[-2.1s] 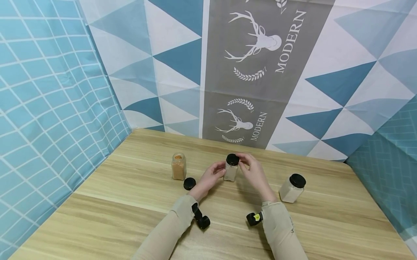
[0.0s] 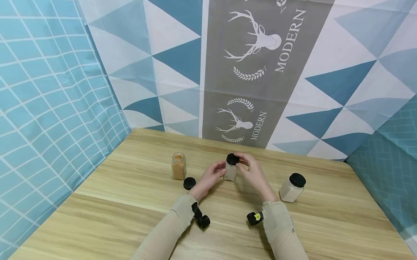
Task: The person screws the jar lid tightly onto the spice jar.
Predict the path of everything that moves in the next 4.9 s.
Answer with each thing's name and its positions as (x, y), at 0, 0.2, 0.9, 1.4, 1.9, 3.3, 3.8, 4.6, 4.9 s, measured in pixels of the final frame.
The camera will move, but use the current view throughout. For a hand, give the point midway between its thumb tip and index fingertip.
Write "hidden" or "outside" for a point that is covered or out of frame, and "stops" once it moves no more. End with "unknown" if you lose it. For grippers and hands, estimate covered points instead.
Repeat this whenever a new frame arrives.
left hand: (222, 167) (222, 167) (223, 167) (222, 168) (223, 168) (222, 169) (222, 169) (214, 174) (210, 174)
right hand: (232, 160) (232, 160) (232, 160) (232, 161) (233, 161) (232, 162) (231, 162) (226, 164) (222, 165)

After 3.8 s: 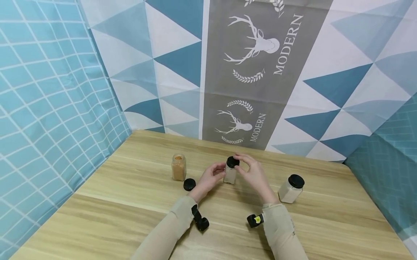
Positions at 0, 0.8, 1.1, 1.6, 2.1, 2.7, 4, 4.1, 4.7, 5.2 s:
black jar lid: (190, 184) (190, 184) (190, 184) (190, 184) (190, 184) (190, 184) (189, 186) (189, 186) (190, 182) (193, 174)
left hand: (222, 169) (214, 174) (210, 175) (202, 175) (191, 175) (177, 178) (168, 166) stops
right hand: (231, 163) (225, 165) (222, 166) (217, 170) (209, 173) (196, 175) (183, 188) (183, 188) (183, 184) (186, 176)

